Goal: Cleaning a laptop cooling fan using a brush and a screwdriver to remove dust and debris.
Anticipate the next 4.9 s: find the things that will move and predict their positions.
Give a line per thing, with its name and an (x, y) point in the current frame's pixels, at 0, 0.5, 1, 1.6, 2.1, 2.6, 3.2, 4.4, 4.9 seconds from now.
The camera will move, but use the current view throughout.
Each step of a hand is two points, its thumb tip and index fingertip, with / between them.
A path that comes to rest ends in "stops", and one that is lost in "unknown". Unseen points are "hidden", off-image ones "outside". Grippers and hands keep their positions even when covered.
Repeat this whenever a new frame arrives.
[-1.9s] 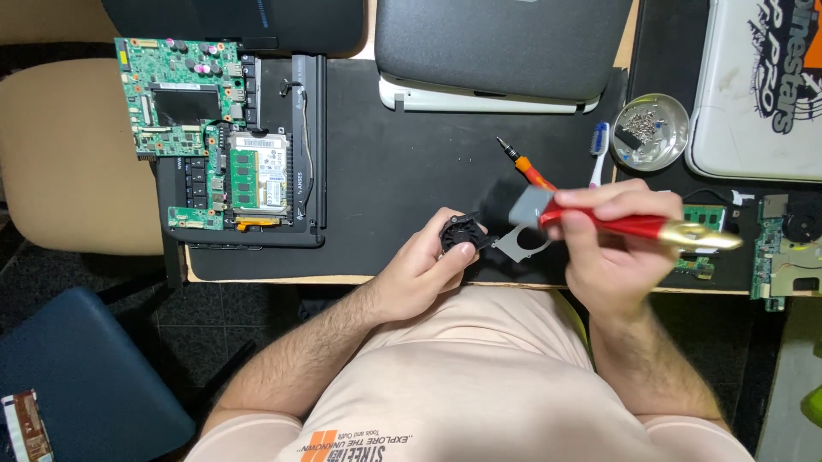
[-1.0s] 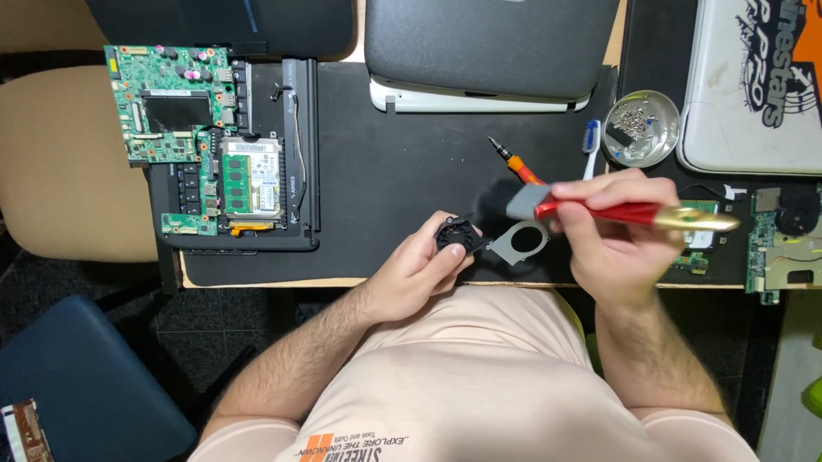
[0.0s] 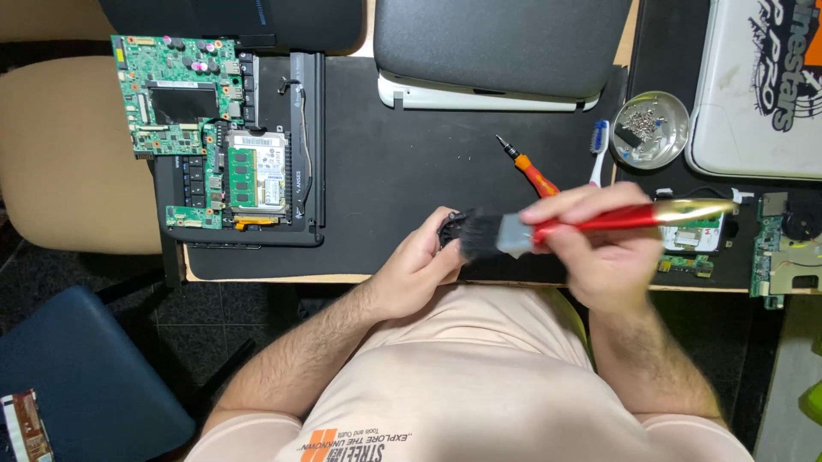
red-handled paintbrush: (593, 223) (606, 224) (575, 228) (574, 211) (600, 215) (609, 194) (590, 217) (571, 198) (624, 206)
right hand: (548, 224)/(571, 218) (565, 215)/(586, 211) (523, 218)/(551, 222) (526, 204)/(558, 206) (548, 221)/(579, 215) (564, 179)/(593, 184) (536, 220)/(568, 215) (519, 198)/(555, 196) (579, 195)/(611, 196)

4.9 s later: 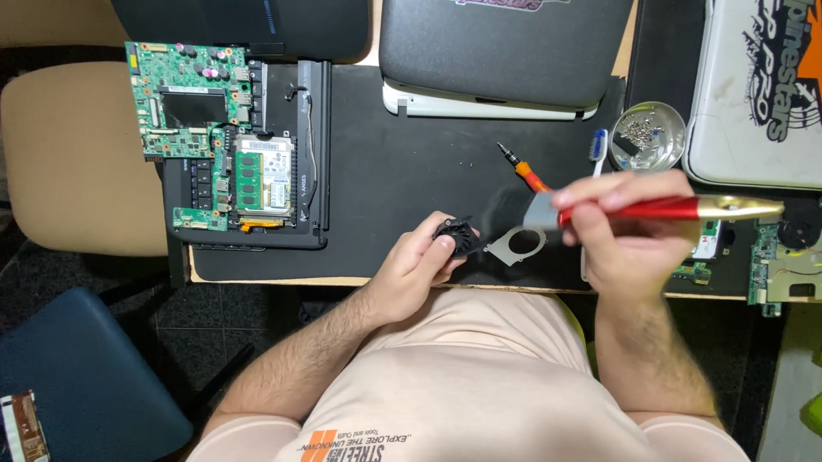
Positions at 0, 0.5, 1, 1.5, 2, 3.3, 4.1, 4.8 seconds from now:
red-handled paintbrush: (624, 210) (607, 209) (598, 203) (582, 212) (581, 221) (599, 250) (580, 230) (606, 222)
left hand: (448, 236)/(467, 242) (464, 249)/(471, 243) (462, 250)/(479, 242) (462, 247)/(469, 249) (453, 247)/(474, 258) (462, 252)/(464, 252) (453, 247)/(469, 253) (461, 251)/(457, 250)
right hand: (580, 199)/(612, 201) (561, 202)/(598, 200) (549, 193)/(584, 192) (540, 209)/(574, 201) (516, 221)/(556, 221) (546, 267)/(579, 249) (518, 232)/(558, 228) (562, 214)/(601, 215)

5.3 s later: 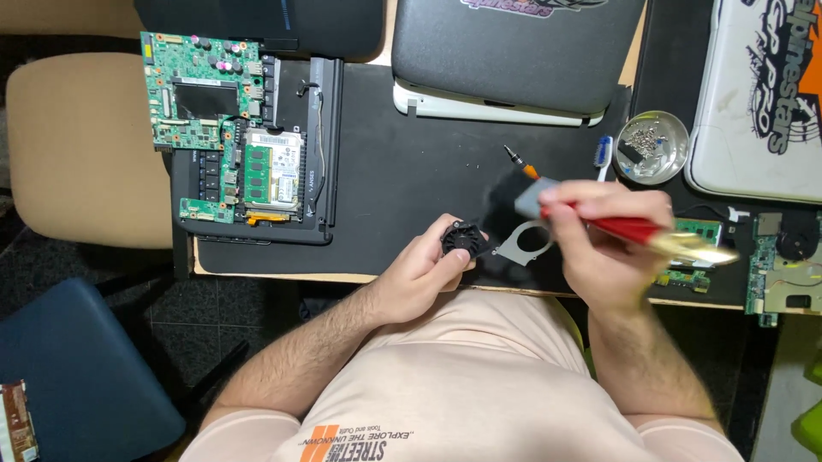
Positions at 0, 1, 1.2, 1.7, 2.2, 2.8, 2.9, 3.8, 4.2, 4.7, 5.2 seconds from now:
red-handled paintbrush: (601, 219) (585, 217) (615, 238) (612, 226) (608, 211) (597, 228) (592, 214) (619, 234) (580, 229) (602, 229) (599, 221)
left hand: (463, 251)/(476, 247) (464, 250)/(478, 249) (457, 238)/(461, 254) (465, 251)/(470, 252) stops
right hand: (554, 203)/(591, 209) (538, 207)/(573, 206) (566, 230)/(608, 227) (564, 226)/(599, 223) (555, 201)/(593, 209) (542, 232)/(582, 227) (544, 196)/(580, 208) (559, 223)/(595, 229) (532, 226)/(565, 226) (542, 232)/(580, 229) (549, 222)/(586, 218)

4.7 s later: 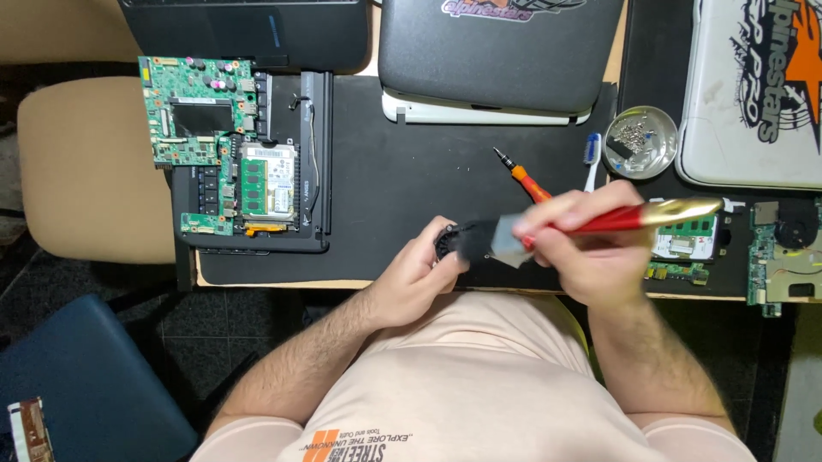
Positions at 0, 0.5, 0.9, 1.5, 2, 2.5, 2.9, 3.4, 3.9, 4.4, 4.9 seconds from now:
red-handled paintbrush: (583, 225) (581, 217) (569, 233) (590, 209) (576, 204) (583, 227) (579, 230) (584, 181) (405, 152) (363, 151) (363, 151)
small black cooling fan: (450, 243) (449, 238) (448, 239) (452, 241) (454, 243) (448, 238) (446, 240) (444, 239) (428, 255) (402, 258) (428, 234)
metal fan cover plate: (510, 255) (508, 254) (506, 252) (511, 241) (513, 242) (506, 247) (505, 242) (503, 235) (483, 263) (459, 268) (485, 248)
left hand: (459, 253)/(469, 253) (454, 248)/(466, 254) (450, 245)/(466, 250) (456, 249)/(464, 252) (458, 251)/(469, 253) (441, 239)/(460, 248) (451, 245)/(459, 247) (448, 247)/(458, 251) (427, 257)/(434, 261) (404, 266)/(415, 267) (443, 265)/(435, 208)
right hand: (526, 230)/(563, 225) (534, 220)/(569, 214) (519, 229)/(552, 230) (539, 197)/(576, 204) (528, 189)/(561, 204) (528, 220)/(565, 221) (524, 231)/(561, 228) (538, 167)/(567, 177) (414, 165)/(388, 174) (396, 183)/(377, 180) (492, 249)/(496, 225)

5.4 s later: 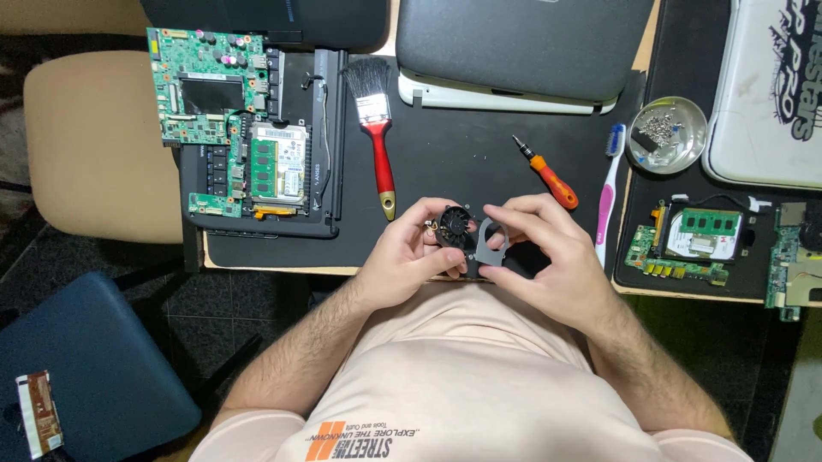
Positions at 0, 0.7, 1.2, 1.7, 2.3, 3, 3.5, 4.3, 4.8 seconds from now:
small black cooling fan: (455, 228) (463, 249) (464, 255) (469, 221) (459, 215) stops
metal fan cover plate: (491, 241) (475, 258) (464, 262) (466, 222) (462, 214) stops
orange screwdriver: (548, 175) (548, 175) (548, 175) (548, 175) (549, 169) (552, 138) (544, 140) (534, 197) (526, 197)
left hand: (462, 255)/(465, 211) (458, 274)/(483, 243) (456, 275)/(485, 255) (451, 237)/(436, 234) (463, 233)/(467, 231) (467, 232)/(475, 226) (466, 232)/(472, 229) (471, 231)/(468, 229) (471, 229)/(466, 231)
right hand: (484, 266)/(487, 209) (481, 272)/(478, 246) (469, 276)/(467, 252) (467, 238)/(475, 216) (551, 180)/(549, 169) (528, 145)/(565, 128) (519, 147)/(554, 130) (513, 213)/(552, 182) (507, 218)/(543, 188)

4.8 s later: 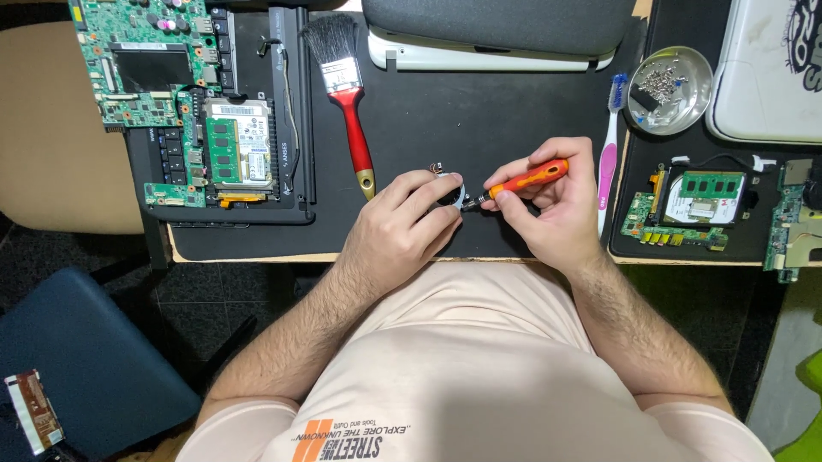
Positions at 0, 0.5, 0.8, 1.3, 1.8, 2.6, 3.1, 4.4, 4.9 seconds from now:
orange screwdriver: (518, 182) (517, 182) (517, 182) (518, 182) (518, 183) (529, 189) (516, 198) (483, 227) (479, 224)
right hand: (497, 194)/(536, 160) (496, 194)/(533, 160) (496, 194)/(532, 160) (497, 194)/(534, 162) (498, 191)/(534, 161) (507, 194)/(557, 159) (491, 202)/(530, 181) (467, 223)/(479, 223) (474, 219)/(485, 223)

